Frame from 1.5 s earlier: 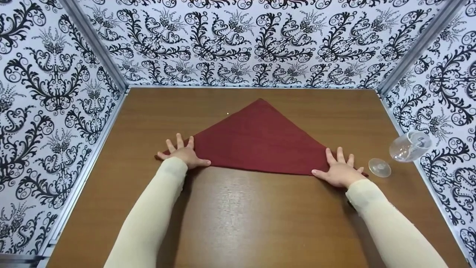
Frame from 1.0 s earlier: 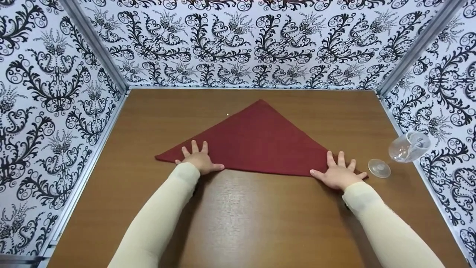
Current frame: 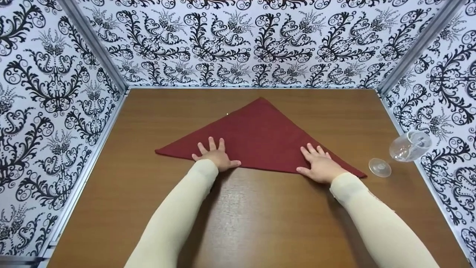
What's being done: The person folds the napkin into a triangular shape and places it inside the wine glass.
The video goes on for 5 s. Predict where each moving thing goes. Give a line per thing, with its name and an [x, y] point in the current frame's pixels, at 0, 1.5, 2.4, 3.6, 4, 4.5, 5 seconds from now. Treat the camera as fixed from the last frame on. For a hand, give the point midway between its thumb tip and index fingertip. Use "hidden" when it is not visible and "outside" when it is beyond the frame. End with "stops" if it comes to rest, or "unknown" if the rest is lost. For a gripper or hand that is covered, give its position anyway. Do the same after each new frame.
right hand: [300, 160] [293, 151] unknown

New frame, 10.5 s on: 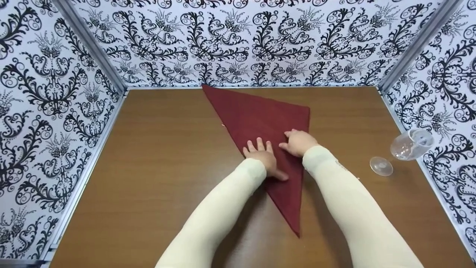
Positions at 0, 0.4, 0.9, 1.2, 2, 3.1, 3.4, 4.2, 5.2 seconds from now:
right hand: [284, 141] [285, 141] [286, 143] [286, 144] [286, 144] [291, 144] [293, 144] stops

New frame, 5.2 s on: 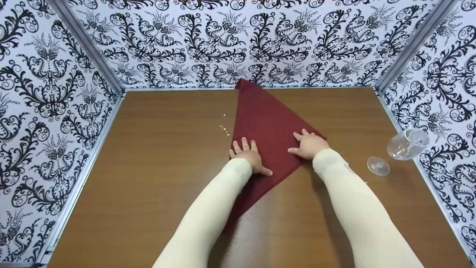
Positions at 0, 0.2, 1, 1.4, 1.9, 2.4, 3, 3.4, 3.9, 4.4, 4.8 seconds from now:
left hand: [264, 158] [263, 158] [261, 158] [261, 159] [259, 158] [259, 156] [256, 157] [254, 158] unknown

